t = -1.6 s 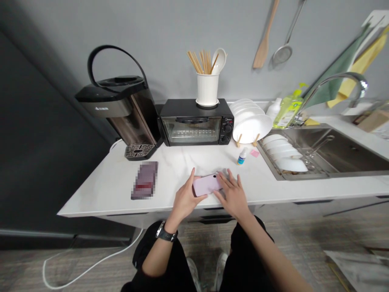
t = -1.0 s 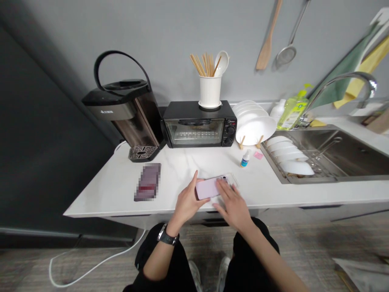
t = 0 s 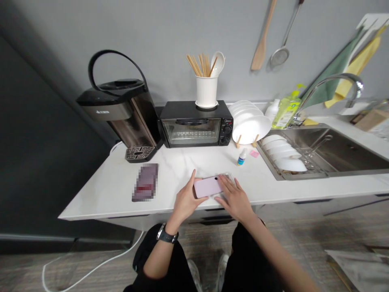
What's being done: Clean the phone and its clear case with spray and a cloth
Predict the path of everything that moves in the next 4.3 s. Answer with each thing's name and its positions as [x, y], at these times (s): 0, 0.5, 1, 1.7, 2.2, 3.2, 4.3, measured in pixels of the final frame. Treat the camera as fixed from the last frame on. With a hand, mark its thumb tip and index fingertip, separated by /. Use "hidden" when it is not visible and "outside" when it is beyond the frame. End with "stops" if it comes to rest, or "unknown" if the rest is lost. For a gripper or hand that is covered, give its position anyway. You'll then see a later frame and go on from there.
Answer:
light grey cleaning cloth: [224, 178] [208, 177] [225, 174] [230, 175] [207, 183] [219, 178] [225, 178]
left hand: [204, 196]/[193, 168] [203, 194]/[194, 170] [201, 183]/[201, 179] [211, 195]/[205, 178] [208, 193]/[204, 180] [210, 194]/[204, 180] [211, 195]/[205, 180]
right hand: [207, 198]/[209, 179] [200, 205]/[204, 181] [236, 185]/[228, 172] [230, 178]/[225, 170] [205, 200]/[207, 180] [212, 195]/[216, 175] [213, 196]/[220, 174]

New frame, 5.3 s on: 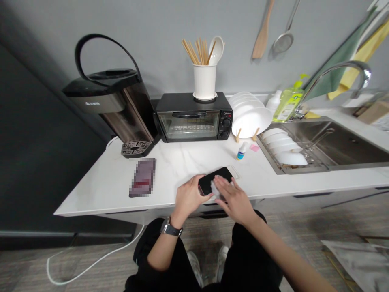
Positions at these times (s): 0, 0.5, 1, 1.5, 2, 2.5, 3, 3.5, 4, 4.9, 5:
light grey cleaning cloth: [216, 189] [209, 178] [220, 173] [215, 185] [204, 192] [207, 180] [224, 172] [212, 184] [220, 177] [219, 178] [205, 191]
right hand: [210, 196]/[208, 177] [207, 194]/[210, 173] [208, 191]/[209, 173] [207, 201]/[210, 178] [207, 204]/[206, 181] [206, 191]/[208, 172] [212, 188]/[214, 171] [210, 198]/[212, 177] [216, 189]/[214, 175] [213, 195]/[209, 179] [211, 202]/[206, 185]

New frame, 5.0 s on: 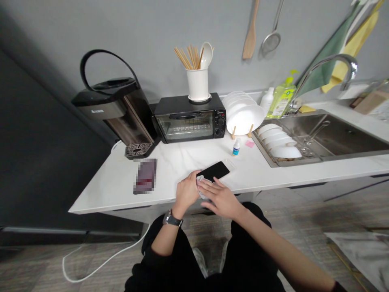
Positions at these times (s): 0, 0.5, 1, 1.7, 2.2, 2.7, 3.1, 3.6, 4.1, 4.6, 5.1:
lilac smartphone: [213, 173] [210, 173] [209, 174] [216, 171] [220, 168] [210, 178] [212, 173] [220, 165] [213, 171] [211, 168] [217, 162]
light grey cleaning cloth: [202, 186] [227, 166] [214, 170] [199, 181] [202, 181] [214, 176] [219, 170] [237, 152] [214, 170] [219, 169] [232, 154]
left hand: [204, 183]/[202, 171] [206, 184]/[201, 169] [206, 179]/[206, 178] [204, 181]/[207, 182] [205, 181]/[210, 183] [205, 181]/[211, 178] [211, 174]/[212, 174] [221, 173]/[218, 167] [211, 173]/[212, 169] [212, 169]/[211, 171] [221, 163]/[208, 151]
right hand: [209, 195]/[204, 180] [224, 176]/[222, 166] [216, 176]/[209, 166] [198, 197]/[200, 170] [202, 199]/[206, 168] [208, 190]/[213, 164] [222, 177]/[213, 166] [233, 159]/[231, 151] [221, 181]/[212, 161] [219, 180]/[215, 161] [225, 157]/[219, 156]

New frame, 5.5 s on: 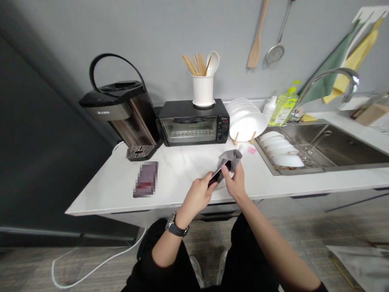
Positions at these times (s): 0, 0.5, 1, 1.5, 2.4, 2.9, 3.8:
lilac smartphone: [219, 173] [201, 178] [205, 174] [216, 168] [216, 169] [225, 182] [215, 163]
light grey cleaning cloth: [230, 160] [209, 178] [215, 178] [229, 157] [222, 172] [240, 158] [218, 156]
left hand: [215, 183]/[218, 176] [202, 180]/[203, 173] [206, 175]/[205, 173] [215, 174]/[214, 169] [213, 178]/[209, 162] [218, 179]/[206, 169] [211, 158]/[217, 152]
right hand: [224, 165]/[225, 161] [210, 184]/[206, 170] [217, 173]/[218, 177] [228, 157]/[225, 163] [227, 166]/[222, 170] [236, 161]/[228, 160] [217, 164]/[215, 157]

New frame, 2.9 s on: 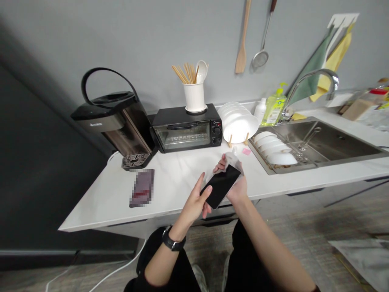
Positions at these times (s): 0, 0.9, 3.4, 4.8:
lilac smartphone: [220, 186] [209, 168] hidden [195, 171]
light grey cleaning cloth: [232, 161] [211, 160] [197, 176] [215, 182]
left hand: [212, 184]/[202, 174] [205, 163]/[211, 157] unknown
right hand: [229, 164]/[221, 164] [210, 169]/[209, 161] [197, 177]/[203, 156] [221, 172]/[215, 178]

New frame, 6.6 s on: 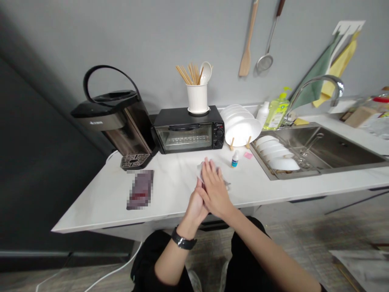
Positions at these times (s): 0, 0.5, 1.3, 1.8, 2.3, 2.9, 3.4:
lilac smartphone: [204, 179] [207, 176] [213, 171] [210, 189] [212, 189] [158, 188] [208, 189]
light grey cleaning cloth: [202, 170] [205, 182] [206, 181] [205, 166] [213, 165] [182, 166] [182, 166]
clear phone case: [203, 192] [203, 192] [203, 192] [203, 192] [203, 192] [203, 192] [223, 188]
right hand: [203, 185]/[205, 163] [198, 195]/[204, 167] [203, 204]/[209, 173] [198, 207]/[204, 174] [197, 211]/[202, 177] [185, 164]/[181, 158] [221, 202]/[219, 174]

